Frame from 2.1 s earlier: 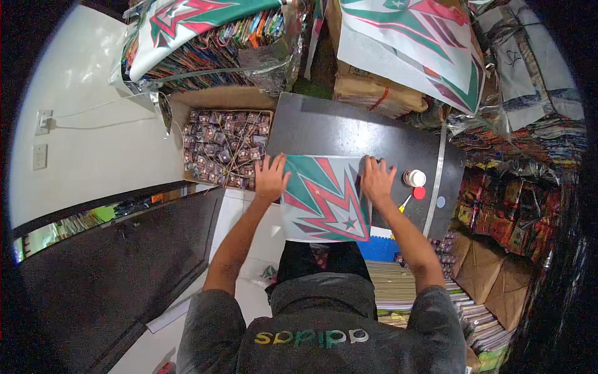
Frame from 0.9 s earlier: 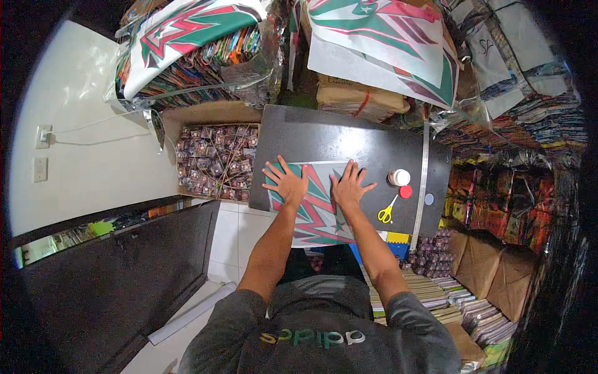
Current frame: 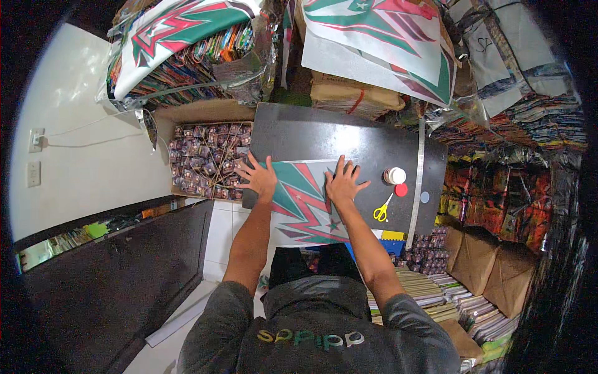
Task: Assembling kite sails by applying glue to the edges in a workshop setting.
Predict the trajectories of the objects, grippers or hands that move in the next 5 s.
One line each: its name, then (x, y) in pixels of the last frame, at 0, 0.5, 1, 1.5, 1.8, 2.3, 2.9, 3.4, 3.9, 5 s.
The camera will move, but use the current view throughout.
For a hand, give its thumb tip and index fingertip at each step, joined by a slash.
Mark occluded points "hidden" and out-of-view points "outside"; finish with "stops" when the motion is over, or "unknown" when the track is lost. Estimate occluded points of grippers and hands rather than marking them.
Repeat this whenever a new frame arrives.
green, red and white patterned kite sail: (306, 203) (307, 203) (306, 203) (308, 202) (308, 203) (311, 203) (309, 202) (309, 202) (310, 196) (315, 179)
left hand: (269, 157)/(247, 152) (291, 177)/(273, 161) (287, 179)/(266, 163) (291, 176)/(268, 163) (290, 174)/(265, 163) (280, 162)/(258, 165) (275, 161)/(251, 160) (253, 202)/(243, 202) (272, 217)/(270, 212) (246, 170)/(270, 177)
right hand: (328, 174)/(345, 156) (328, 175)/(341, 156) (314, 166)/(338, 150) (325, 156)/(352, 151) (323, 160)/(350, 154) (349, 159)/(367, 157) (350, 158)/(368, 158) (369, 198)/(370, 202) (356, 225)/(349, 222) (252, 196)/(259, 186)

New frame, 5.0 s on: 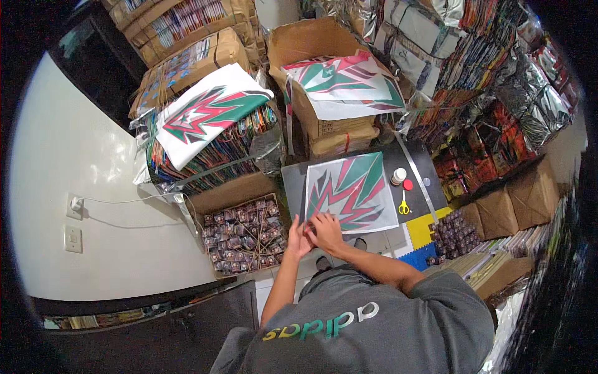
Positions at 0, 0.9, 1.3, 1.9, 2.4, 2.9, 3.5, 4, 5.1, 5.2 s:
green, red and white patterned kite sail: (349, 194) (331, 200) (334, 198) (340, 191) stops
white glue jar with red label: (398, 177) (398, 177) (398, 177) (398, 177) (394, 177) (390, 171) (395, 168) stops
left hand: (294, 216)/(313, 216) (305, 224)/(294, 217) (341, 236)/(330, 227) (369, 207)/(362, 196) (394, 189)/(386, 174) (386, 181)/(381, 168) (390, 180)/(388, 166) stops
right hand: (308, 230)/(310, 220) (404, 185)/(406, 178) (400, 186)/(399, 181) (399, 186)/(397, 184) (397, 183)/(396, 182) (399, 184)/(397, 182) (403, 177)/(401, 175) stops

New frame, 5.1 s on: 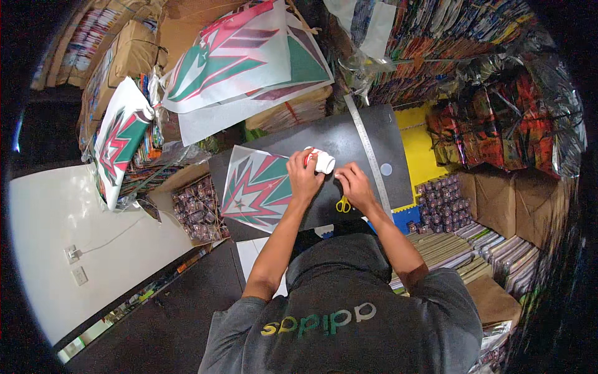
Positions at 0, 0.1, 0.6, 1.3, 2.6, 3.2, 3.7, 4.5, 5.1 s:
white glue jar with red label: (322, 162) (323, 162) (325, 165) (324, 164) (328, 174) (331, 181) stops
left hand: (320, 170)/(316, 155) (319, 171)/(316, 156) (321, 175)/(322, 160) (323, 173)/(319, 158) (337, 180)/(323, 168) (331, 195)/(320, 173) (326, 202)/(311, 185) (324, 198)/(307, 182) (334, 195)/(321, 173)
right hand: (339, 177)/(337, 173) (340, 176)/(339, 171) (339, 178)/(337, 174) (337, 178)/(337, 175) (340, 172)/(340, 170) (349, 174)/(353, 174) (368, 162)/(366, 159) (380, 147)/(382, 146) (364, 164)/(365, 167)

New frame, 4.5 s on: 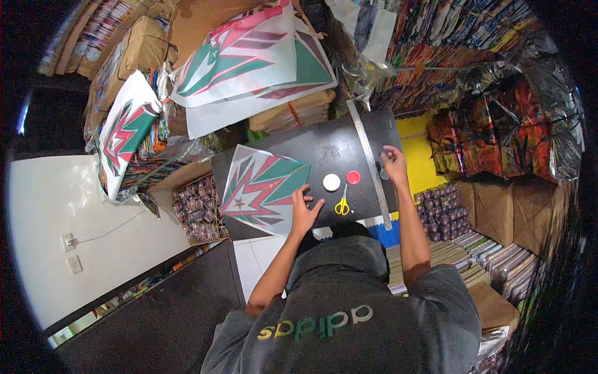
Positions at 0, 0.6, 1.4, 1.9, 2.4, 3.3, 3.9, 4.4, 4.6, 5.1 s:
white glue jar with red label: (331, 182) (331, 182) (331, 185) (302, 189) (275, 223) (244, 253) (266, 251) (296, 224) (308, 218) (305, 220)
left hand: (325, 199)/(310, 183) (336, 197)/(324, 175) (341, 194)/(329, 173) (320, 198)/(298, 175) (264, 222)/(279, 197) (251, 266)/(252, 245) (272, 270)/(273, 242) (312, 241)/(299, 211) (324, 234)/(306, 206) (321, 232)/(299, 206)
right hand: (384, 152)/(385, 151) (366, 168)/(367, 170) (360, 176)/(356, 176) (313, 214)/(317, 189) (280, 229)/(284, 206) (268, 261)/(259, 257) (289, 261)/(285, 259) (336, 226)/(329, 220) (335, 220)/(335, 207) (326, 208)/(327, 205)

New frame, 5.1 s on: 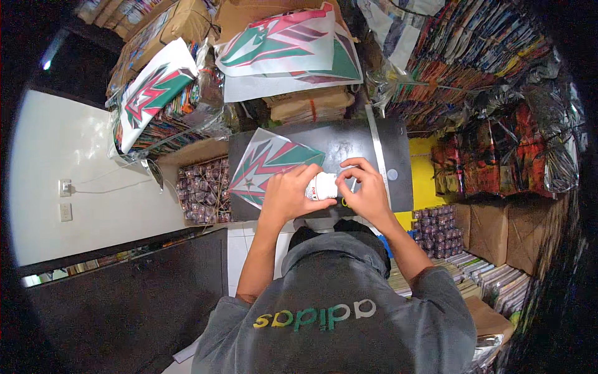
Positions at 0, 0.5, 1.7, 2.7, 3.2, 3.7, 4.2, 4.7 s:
white glue jar with red label: (321, 187) (279, 196) (239, 225) (315, 192) (341, 186) (342, 184) (345, 171) (347, 165)
left hand: (334, 201)/(317, 175) (299, 207)/(282, 180) (260, 231)/(251, 205) (321, 205)/(318, 175) (348, 202)/(338, 174) (350, 199)/(336, 174) (353, 182)/(343, 165) (340, 179)/(327, 167)
right hand: (340, 180)/(342, 178) (311, 188)/(310, 181) (279, 218)/(283, 217) (383, 173)/(381, 176) (388, 164)/(383, 164) (390, 158)/(386, 163) (403, 158)/(400, 161) (418, 165)/(414, 174)

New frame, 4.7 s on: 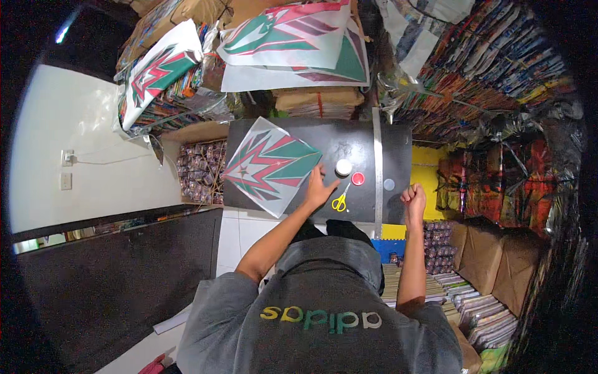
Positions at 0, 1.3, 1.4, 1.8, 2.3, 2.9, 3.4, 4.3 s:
left hand: (335, 180)/(324, 167) (283, 203)/(285, 208) (285, 203)/(288, 208) (287, 205)/(291, 210) (276, 211)/(277, 210) (262, 205)/(259, 202) (260, 204)/(257, 201) (257, 202)/(256, 199)
right hand: (417, 181)/(411, 190) (388, 187)/(384, 189) (390, 190)/(385, 194) (393, 200)/(386, 202) (403, 173)/(400, 176) (393, 170)/(394, 167) (397, 176)/(398, 183) (388, 176)/(384, 179)

